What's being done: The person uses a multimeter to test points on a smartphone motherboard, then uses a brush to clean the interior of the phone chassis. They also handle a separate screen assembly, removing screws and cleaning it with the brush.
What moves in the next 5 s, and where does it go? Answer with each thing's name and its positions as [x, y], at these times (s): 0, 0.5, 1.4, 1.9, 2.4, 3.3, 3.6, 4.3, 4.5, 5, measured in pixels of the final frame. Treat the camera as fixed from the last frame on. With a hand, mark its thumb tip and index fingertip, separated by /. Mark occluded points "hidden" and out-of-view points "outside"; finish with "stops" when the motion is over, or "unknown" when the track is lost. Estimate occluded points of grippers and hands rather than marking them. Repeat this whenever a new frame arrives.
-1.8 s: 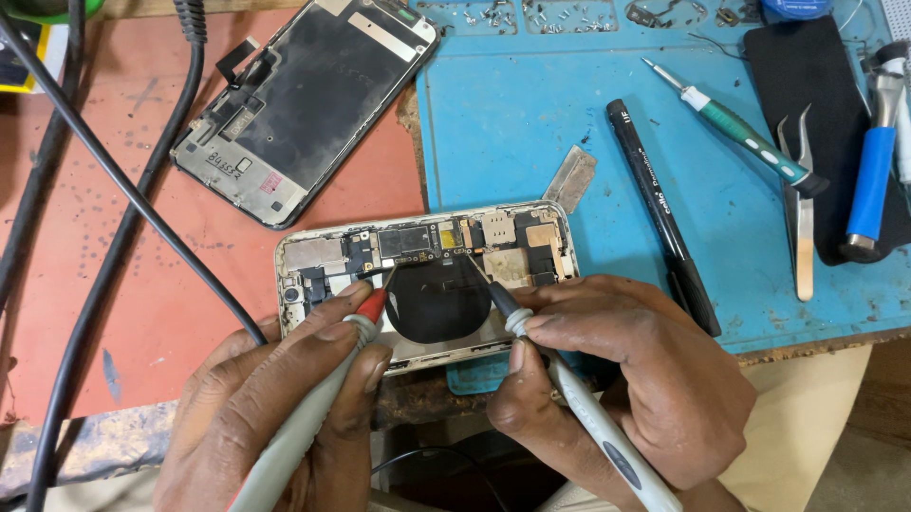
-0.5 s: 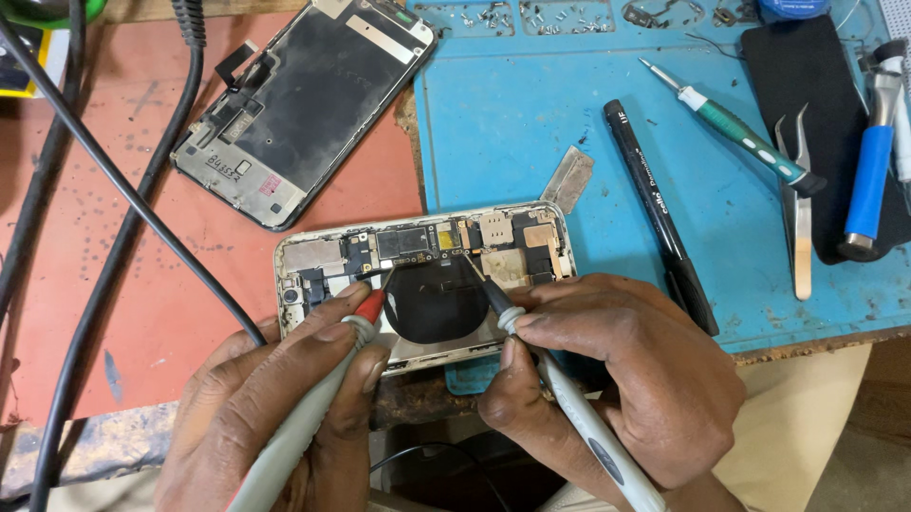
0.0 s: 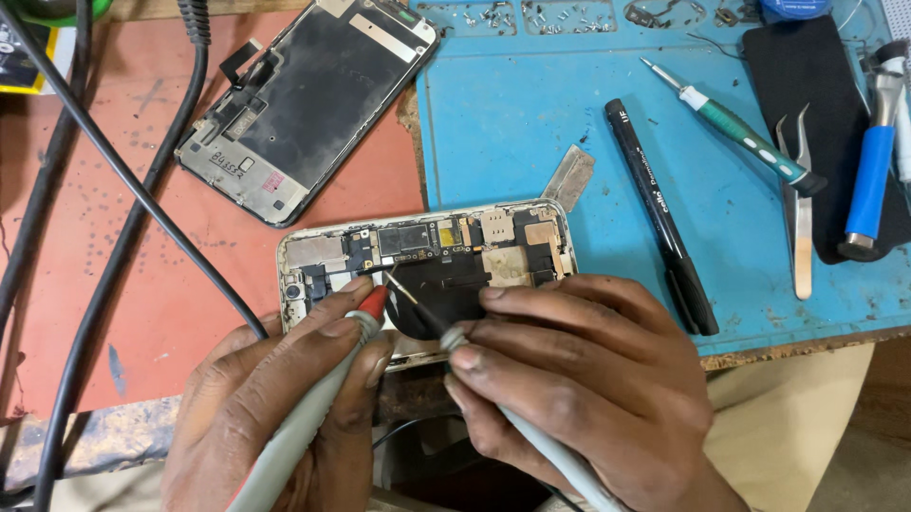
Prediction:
red multimeter probe: [316, 400] [451, 408] hidden hidden hidden hidden hidden hidden hidden hidden
black multimeter probe: [510, 408] [596, 363] hidden hidden hidden hidden hidden hidden hidden hidden
open white phone chassis: [426, 284] [428, 286] [428, 286] [428, 286] [428, 286] [425, 294] [435, 302] [456, 303] [460, 300] [463, 300]
blue-handled brush: [871, 168] [871, 168] [871, 168] [871, 168] [871, 168] [871, 168] [874, 164] outside outside [757, 308]
left hand: [372, 338]/[335, 328] [499, 431]/[482, 413] unknown
right hand: [447, 380]/[466, 353] [511, 380]/[569, 331] [884, 276]/[829, 277] [881, 253]/[859, 258] [905, 251]/[898, 240] [868, 192]/outside [852, 200]/outside outside [889, 264]/outside [660, 315]/[699, 252]

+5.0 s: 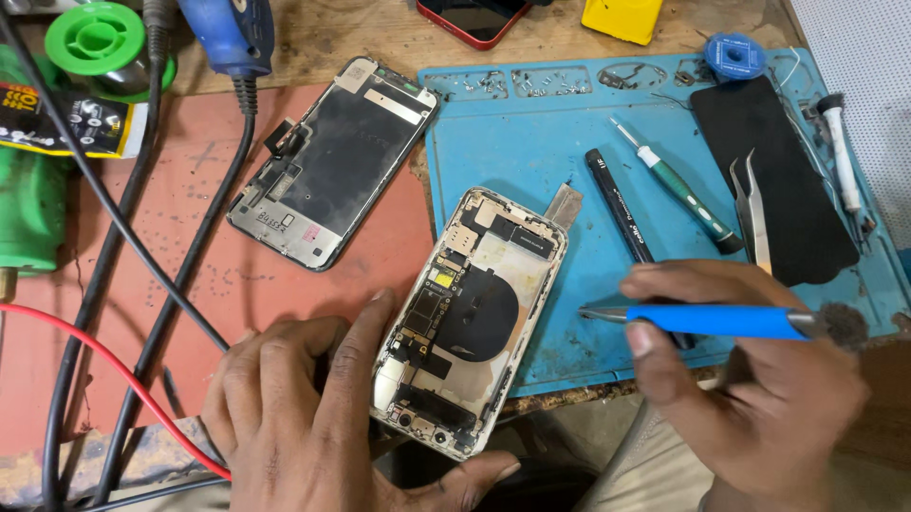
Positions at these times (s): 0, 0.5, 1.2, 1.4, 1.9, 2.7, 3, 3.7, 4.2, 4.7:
blue-handled brush: [716, 320] [618, 298] [604, 177] [504, 240] [730, 121] [525, 296] [519, 289] [536, 302] [553, 304] [551, 290]
left hand: [500, 452]/[378, 306] [483, 455]/[349, 347] [479, 467]/[341, 359] [479, 462]/[343, 349] [480, 452]/[336, 342] [468, 455]/[346, 339] [463, 454]/[341, 342] stops
right hand: [634, 327]/[661, 274] [528, 343]/[547, 283] [694, 215]/[675, 102] [580, 231]/[578, 134] [664, 201]/[637, 167] [441, 328]/[440, 287] [448, 322]/[453, 286] [472, 352]/[480, 324] [476, 304]/[476, 275] [483, 307]/[486, 287]

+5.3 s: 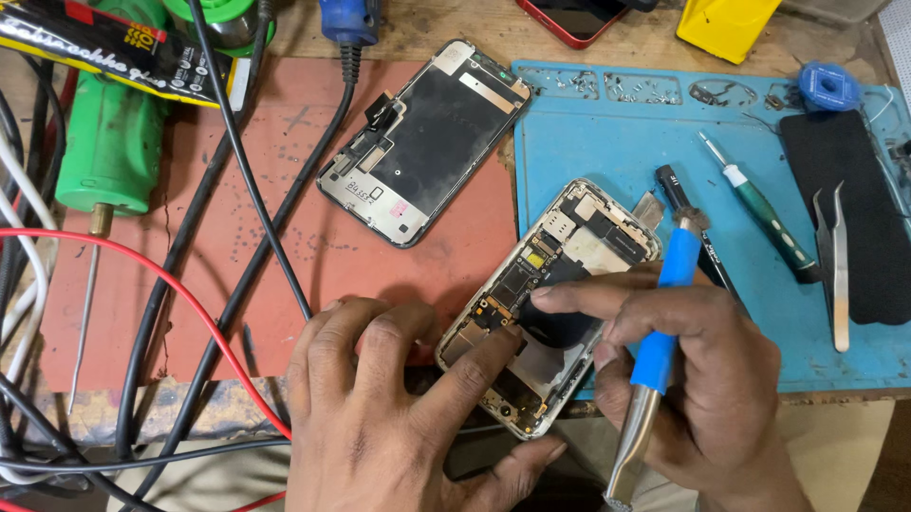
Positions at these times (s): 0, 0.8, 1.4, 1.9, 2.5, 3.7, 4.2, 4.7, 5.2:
open white phone chassis: [548, 306] [547, 298] [540, 306] [539, 304] [542, 307] [541, 308] [542, 297] [564, 302] [560, 291]
blue-handled brush: [655, 356] [638, 329] [628, 260] [616, 259] [600, 262] [639, 328] [597, 340] [687, 338] [693, 345]
left hand: [548, 449]/[503, 341] [544, 431]/[515, 306] [507, 340]/[450, 308] [512, 337]/[441, 299] [515, 347]/[452, 307] [511, 341]/[449, 319] [507, 344]/[443, 291] [518, 341]/[487, 287] [541, 360]/[515, 306]
right hand: [594, 336]/[632, 314] [556, 323]/[616, 316] [544, 300]/[599, 265] [527, 303]/[585, 263] [528, 304]/[571, 265] [585, 345]/[612, 331] [574, 361]/[575, 338] [607, 340]/[653, 339] [604, 355]/[662, 345]

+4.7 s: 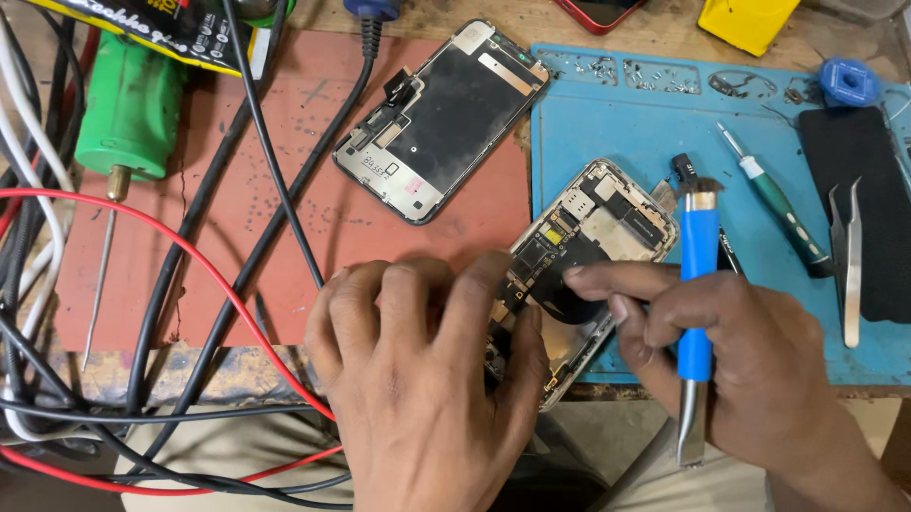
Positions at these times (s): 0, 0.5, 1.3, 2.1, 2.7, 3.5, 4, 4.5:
open white phone chassis: [574, 282] [573, 267] [587, 298] [599, 298] [624, 315] [554, 297] [496, 219] [436, 139]
phone screen assembly: [441, 121] [441, 121] [441, 121] [441, 121] [460, 120] [396, 81] [415, 115] [553, 142]
blue-handled brush: [696, 320] [701, 331] [699, 345] [662, 379] [805, 411] [708, 378] [575, 134] [889, 278]
left hand: [526, 319]/[497, 264] [547, 339]/[523, 285] [572, 389]/[528, 295] [478, 201]/[371, 51] [475, 192]/[402, 64] [474, 175]/[321, 29] unknown
right hand: [615, 322]/[662, 320] [610, 339]/[670, 329] [609, 356]/[671, 340] [566, 439]/[636, 395] [652, 415]/[683, 405] [587, 371]/[602, 368] [521, 277]/[510, 186] [768, 252]/[850, 261]

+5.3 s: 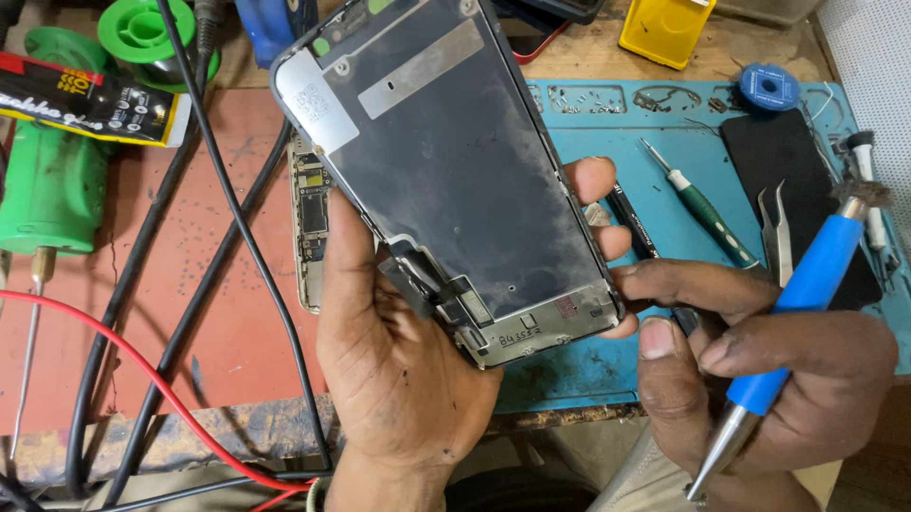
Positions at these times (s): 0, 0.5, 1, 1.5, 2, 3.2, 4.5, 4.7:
phone screen assembly: [448, 178] [456, 180] [457, 179] [477, 191] [478, 201] [471, 196] [415, 212] [408, 222]
blue-handled brush: [787, 327] [797, 330] [795, 330] [805, 343] [811, 349] [805, 343] [655, 421] [628, 442]
left hand: [318, 201]/[506, 131] [338, 200]/[507, 137] [344, 202]/[494, 143] [356, 202]/[523, 153] [348, 198]/[530, 149] [344, 201]/[527, 145] [300, 236]/[452, 149] [302, 257]/[446, 161]
right hand: [661, 312]/[740, 318] [660, 307]/[743, 324] [660, 306]/[743, 324] [664, 315]/[754, 321] [669, 330]/[753, 326] [666, 323]/[744, 324] [624, 409]/[637, 374] [580, 399]/[591, 366]

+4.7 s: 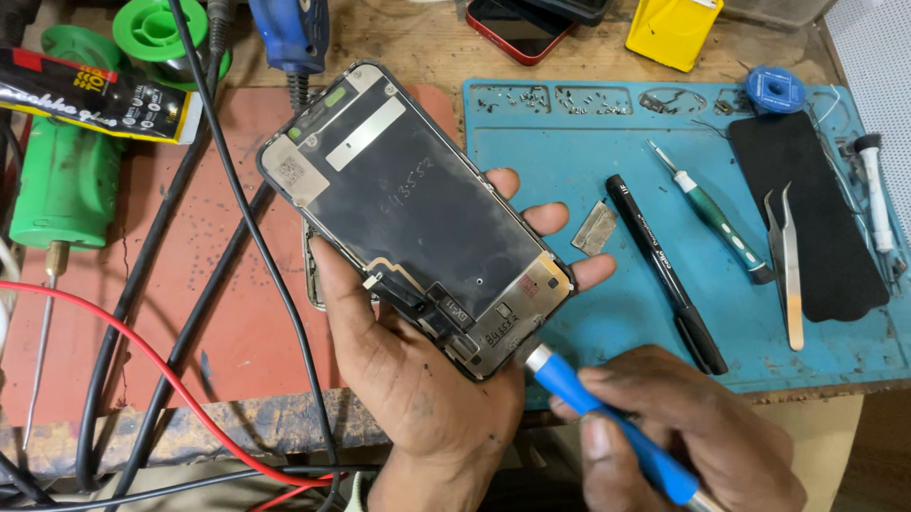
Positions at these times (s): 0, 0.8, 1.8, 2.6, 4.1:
phone screen assembly: [417, 220] [396, 216] [448, 208] [454, 209] [503, 255]
blue-handled brush: [633, 441] [645, 407] [795, 293] [716, 237] [727, 240]
left hand: [312, 254]/[455, 160] [298, 266]/[436, 189] [331, 243]/[483, 150] [336, 239]/[498, 153] [358, 226]/[518, 153]
right hand: [586, 398]/[597, 365] [571, 362]/[595, 314] [747, 275]/[793, 293] [695, 281]/[715, 232] [684, 269]/[732, 224]

